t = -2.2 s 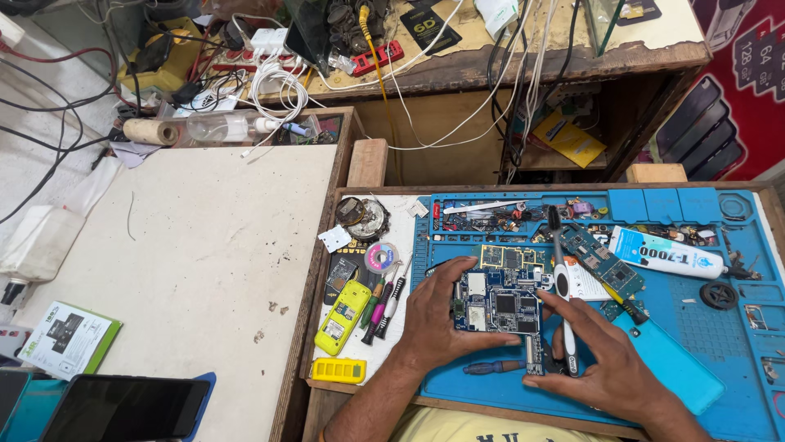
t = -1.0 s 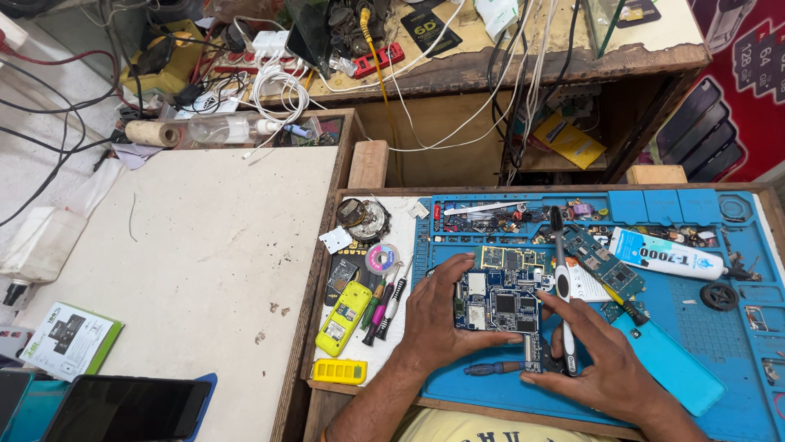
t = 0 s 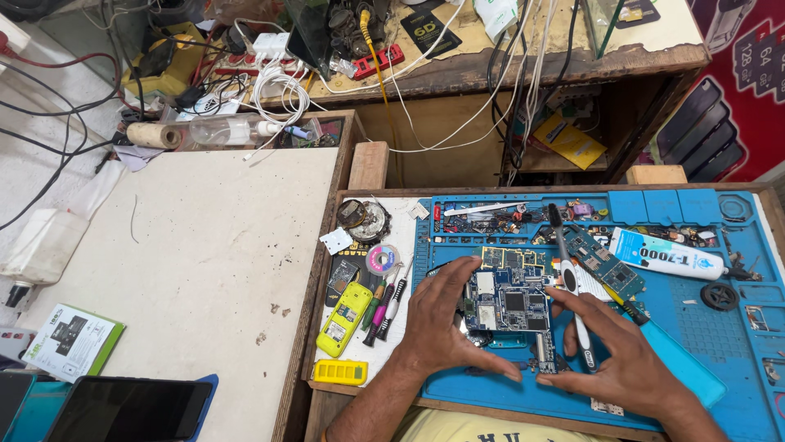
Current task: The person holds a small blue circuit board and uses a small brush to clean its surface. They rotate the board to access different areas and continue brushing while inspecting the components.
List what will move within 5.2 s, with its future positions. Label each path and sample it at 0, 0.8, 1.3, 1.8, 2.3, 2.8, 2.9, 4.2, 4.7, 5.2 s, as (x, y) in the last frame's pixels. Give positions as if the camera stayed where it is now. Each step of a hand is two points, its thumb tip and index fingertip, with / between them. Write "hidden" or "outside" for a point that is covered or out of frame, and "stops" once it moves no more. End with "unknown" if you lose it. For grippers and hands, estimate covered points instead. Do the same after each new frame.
blue circuit board: (508, 303) (507, 308) (502, 309) (499, 309) (499, 308) (501, 311) (501, 311) (445, 307) (470, 307) (458, 297)
black and white toothbrush: (570, 282) (565, 285) (563, 288) (562, 291) (561, 288) (564, 287) (564, 286) (507, 314) (521, 307) (516, 296)
left hand: (512, 380)/(477, 261) (515, 353)/(473, 270) (514, 352)/(470, 271) (512, 353)/(470, 272) (513, 350)/(469, 271) (501, 355)/(478, 270) (492, 358)/(476, 272) (394, 264)/(471, 261) (414, 304)/(466, 259) (426, 307)/(450, 244)
right hand: (545, 386)/(548, 287) (537, 391)/(543, 291) (531, 396)/(538, 292) (522, 393)/(535, 295) (522, 390)/(535, 291) (531, 401)/(541, 294) (535, 400)/(547, 296) (530, 345)/(520, 309) (540, 331)/(531, 304) (536, 317)/(535, 296)

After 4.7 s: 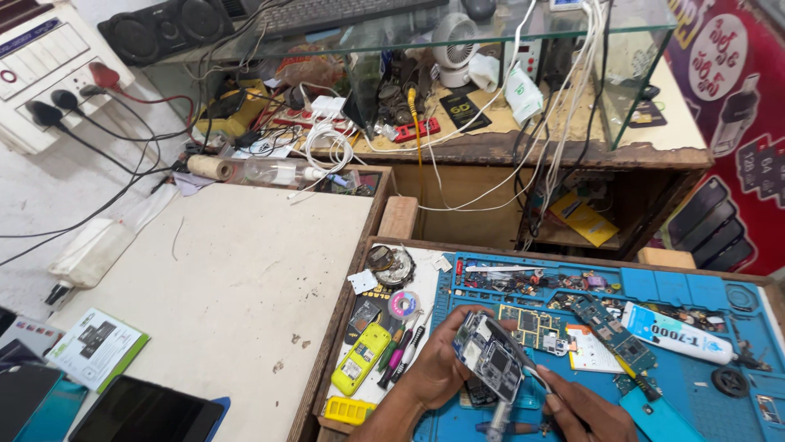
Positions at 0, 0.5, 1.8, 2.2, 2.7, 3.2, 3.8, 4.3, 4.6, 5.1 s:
blue circuit board: (491, 357) (480, 346) (462, 339) (449, 324) (449, 323) (450, 325) (448, 319) (462, 321) (483, 322) (483, 331)
black and white toothbrush: (535, 372) (529, 362) (518, 369) hidden hidden hidden hidden (754, 357) (592, 355) (556, 365)
left hand: (440, 346)/(488, 313) (451, 349)/(474, 297) (443, 356)/(468, 295) (429, 342)/(453, 283) (435, 330)/(452, 284) (431, 338)/(450, 283) (418, 312)/(452, 279) (410, 295)/(479, 281) (443, 305)/(490, 281) (433, 305)/(494, 288)
right hand: (553, 399)/(545, 370) (549, 386)/(548, 366) (540, 386)/(533, 359) (575, 401)/(567, 370) (589, 398)/(581, 366) (601, 385)/(590, 352) (625, 393)/(614, 358) (679, 389)/(670, 353) (609, 388)/(611, 347) (571, 386)/(569, 360)

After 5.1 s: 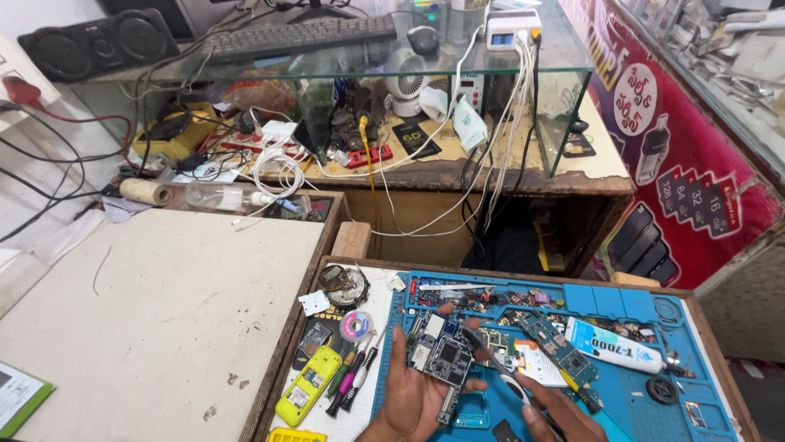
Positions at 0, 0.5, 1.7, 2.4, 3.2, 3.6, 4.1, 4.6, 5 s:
blue circuit board: (440, 351) (454, 361) (456, 358) (444, 349) (511, 375) (507, 379) (502, 382) (500, 390) (497, 394)
black and white toothbrush: (513, 383) (499, 393) (487, 404) (495, 397) (540, 357) (542, 356) (548, 368) (548, 376) (545, 379)
left hand: (391, 325)/(451, 306) (403, 332)/(465, 313) (384, 330)/(465, 308) (394, 322)/(451, 302) (506, 441)/(462, 322) (469, 385)/(470, 376) (470, 395)/(462, 390) (466, 389)/(462, 350) (455, 377)/(455, 361)
right hand: (527, 404)/(525, 378) (508, 422)/(503, 391) (499, 424)/(494, 397) (520, 420)/(518, 392) (546, 409)/(534, 417) (547, 406)/(537, 401) (540, 416)/(539, 404) (540, 422)/(545, 415) (544, 423)/(546, 412)

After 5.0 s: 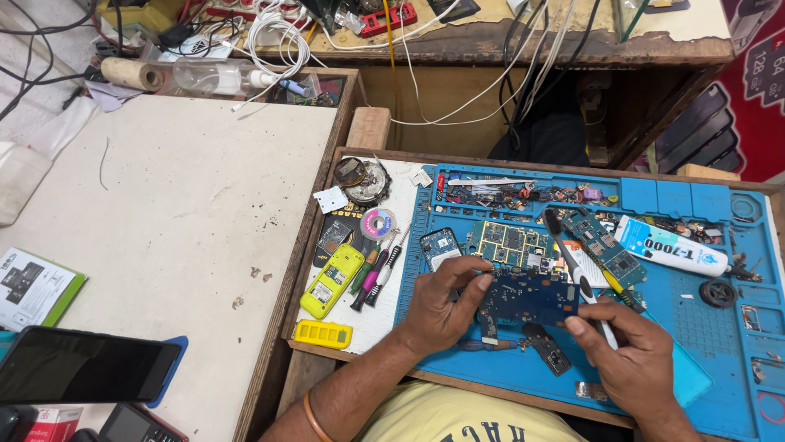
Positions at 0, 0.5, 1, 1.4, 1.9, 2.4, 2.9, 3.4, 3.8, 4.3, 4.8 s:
blue circuit board: (529, 298) (527, 299) (525, 301) (527, 299) (525, 305) (529, 326) (539, 314) (548, 312) (546, 312) (547, 310) (545, 317)
black and white toothbrush: (581, 282) (576, 285) (573, 286) (577, 283) (574, 287) (560, 297) (558, 290) (568, 288) (566, 288) (565, 288) (555, 297)
left hand: (484, 282)/(486, 266) (488, 281)/(484, 261) (487, 279)/(485, 262) (488, 282)/(484, 264) (496, 292)/(487, 266) (519, 312)/(522, 295) (533, 297)/(531, 280) (555, 293)/(553, 278) stops
right hand: (576, 325)/(579, 315) (571, 330)/(572, 320) (569, 329)/(568, 323) (570, 328)/(572, 319) (568, 332)/(567, 322) (558, 345)/(558, 339) (555, 338)/(553, 332) (564, 332)/(560, 326) (562, 332)/(559, 327) (560, 333)/(559, 330) (553, 338)/(553, 341)

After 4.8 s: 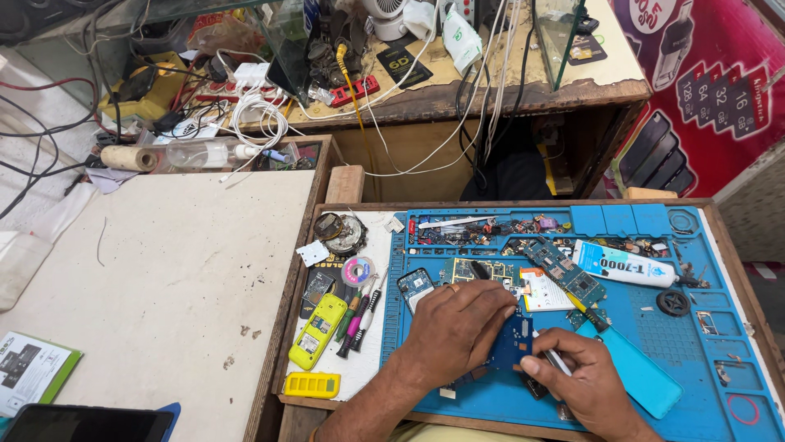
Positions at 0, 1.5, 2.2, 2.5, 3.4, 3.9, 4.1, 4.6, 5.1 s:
blue circuit board: (512, 341) (495, 300) (497, 309) (496, 310) (496, 307) stops
black and white toothbrush: (524, 322) (550, 292) (565, 286) (564, 285) (566, 287) (568, 287) (570, 287) stops
left hand: (509, 313)/(508, 301) (448, 312)/(454, 293) (450, 312)/(456, 293) (449, 312)/(454, 294) (449, 312)/(455, 295) (449, 311)/(455, 294) (449, 312)/(454, 293) (450, 313)/(456, 297) (445, 310)/(459, 302)
right hand: (527, 363)/(529, 365) (535, 345)/(539, 310) (531, 351)/(545, 296) (528, 356)/(545, 294) (529, 352)/(544, 297) (532, 348)/(542, 305) (535, 346)/(543, 309) (537, 344)/(543, 313) (541, 342)/(546, 314)

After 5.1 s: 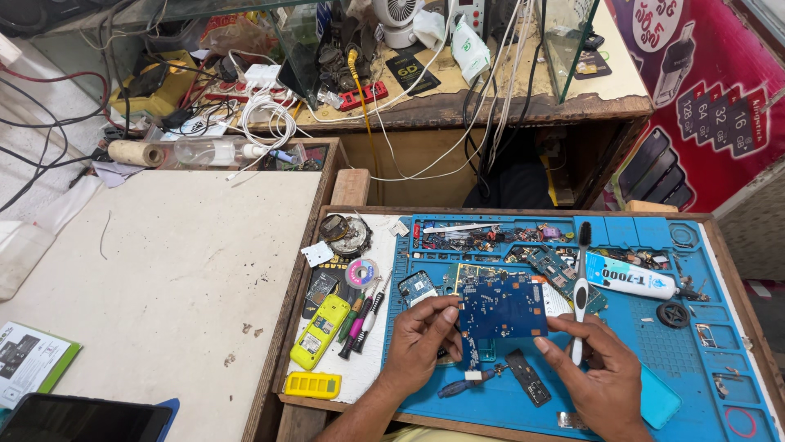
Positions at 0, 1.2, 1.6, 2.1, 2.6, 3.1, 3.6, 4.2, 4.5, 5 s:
blue circuit board: (503, 308) (499, 320) (497, 317) (495, 319) (499, 323) (496, 314) (470, 320) (480, 301) (482, 300) (501, 314)
black and white toothbrush: (580, 296) (567, 304) (566, 302) (562, 301) (564, 300) (550, 305) (571, 296) (563, 299) (562, 300) (551, 300)
left hand: (451, 314)/(463, 306) (451, 321)/(455, 317) (450, 318)/(455, 311) (449, 315)/(453, 310) (457, 328)/(460, 312) (458, 325)/(462, 325) (435, 304)/(439, 312) (441, 308)/(448, 307) (446, 311)/(450, 305) (462, 331)/(468, 321)
right hand: (544, 349)/(550, 321) (552, 351)/(548, 349) (552, 347)/(546, 345) (551, 348)/(544, 340) (554, 349)/(548, 342) (544, 357)/(540, 348) (558, 341)/(549, 321) (543, 350)/(540, 322) (543, 349)/(537, 323) (540, 346)/(537, 341)

